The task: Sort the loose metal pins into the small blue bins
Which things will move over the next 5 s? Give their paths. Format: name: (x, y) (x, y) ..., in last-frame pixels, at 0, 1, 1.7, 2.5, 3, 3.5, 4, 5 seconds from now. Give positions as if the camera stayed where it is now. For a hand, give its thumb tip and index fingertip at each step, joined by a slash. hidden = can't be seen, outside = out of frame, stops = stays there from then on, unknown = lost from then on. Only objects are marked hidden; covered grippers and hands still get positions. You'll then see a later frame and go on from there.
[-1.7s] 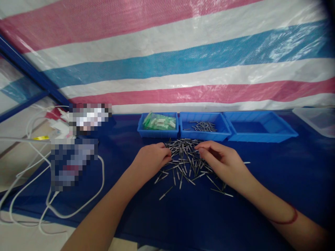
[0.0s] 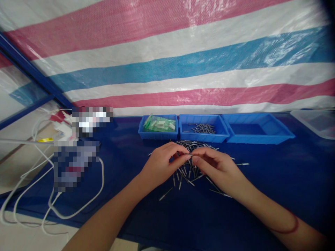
left hand: (190, 158)/(189, 156) (180, 153)/(185, 151) (154, 157)/(157, 155) (159, 155)/(158, 156) (179, 163)/(180, 163) (180, 161)/(181, 161) (187, 160)/(190, 156) (194, 160)/(189, 162)
right hand: (192, 158)/(190, 159) (227, 122)/(218, 130) (203, 144)/(201, 150) (217, 148)/(212, 144) (197, 150)/(196, 152) (200, 149)/(200, 152) (195, 160)/(189, 161) (194, 159)/(189, 156)

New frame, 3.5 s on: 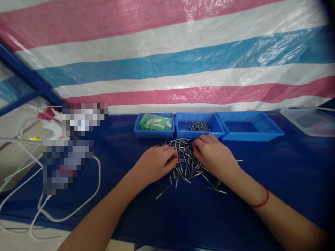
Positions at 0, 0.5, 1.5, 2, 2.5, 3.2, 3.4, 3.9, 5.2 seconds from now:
thin metal pin: hidden (185, 153) (187, 154) (202, 125) hidden hidden hidden hidden hidden
left hand: (177, 160)/(177, 159) (184, 158)/(186, 154) (190, 158)/(186, 160) (184, 154)/(185, 149) (199, 147)/(204, 143) (205, 148)/(206, 150) (205, 148)/(206, 150) (204, 144)/(203, 145) (187, 151)/(188, 149)
right hand: (196, 147)/(196, 150) (191, 158)/(186, 159) (191, 157)/(186, 154) (205, 129)/(199, 133) (221, 127)/(215, 125) (225, 126)/(218, 126) (227, 126)/(219, 127) (221, 129)/(214, 131) (192, 152)/(189, 151)

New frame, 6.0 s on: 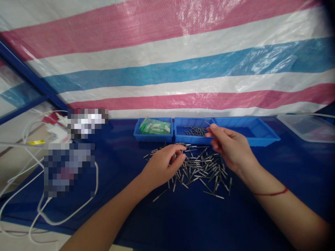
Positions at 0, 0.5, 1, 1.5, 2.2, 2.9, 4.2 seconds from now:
left hand: (184, 156)/(187, 151) (171, 153)/(176, 149) (165, 152)/(172, 149) (153, 147)/(159, 148) (162, 158)/(166, 153) (181, 168)/(181, 155) (160, 193)/(166, 179)
right hand: (211, 126)/(207, 134) (211, 134)/(207, 137) (196, 149)/(194, 154) (195, 155)/(192, 158) (198, 156)/(193, 157) (190, 157)/(186, 153) (207, 191)/(203, 162)

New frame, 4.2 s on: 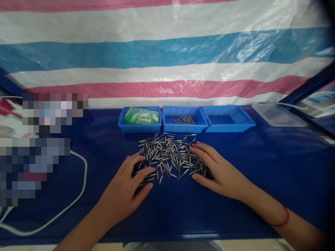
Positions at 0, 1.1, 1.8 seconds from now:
left hand: (149, 184)/(154, 169) (175, 153)/(169, 135) (176, 152)/(174, 150)
right hand: (194, 176)/(190, 149) (173, 145)/(171, 146) (185, 142)/(187, 138)

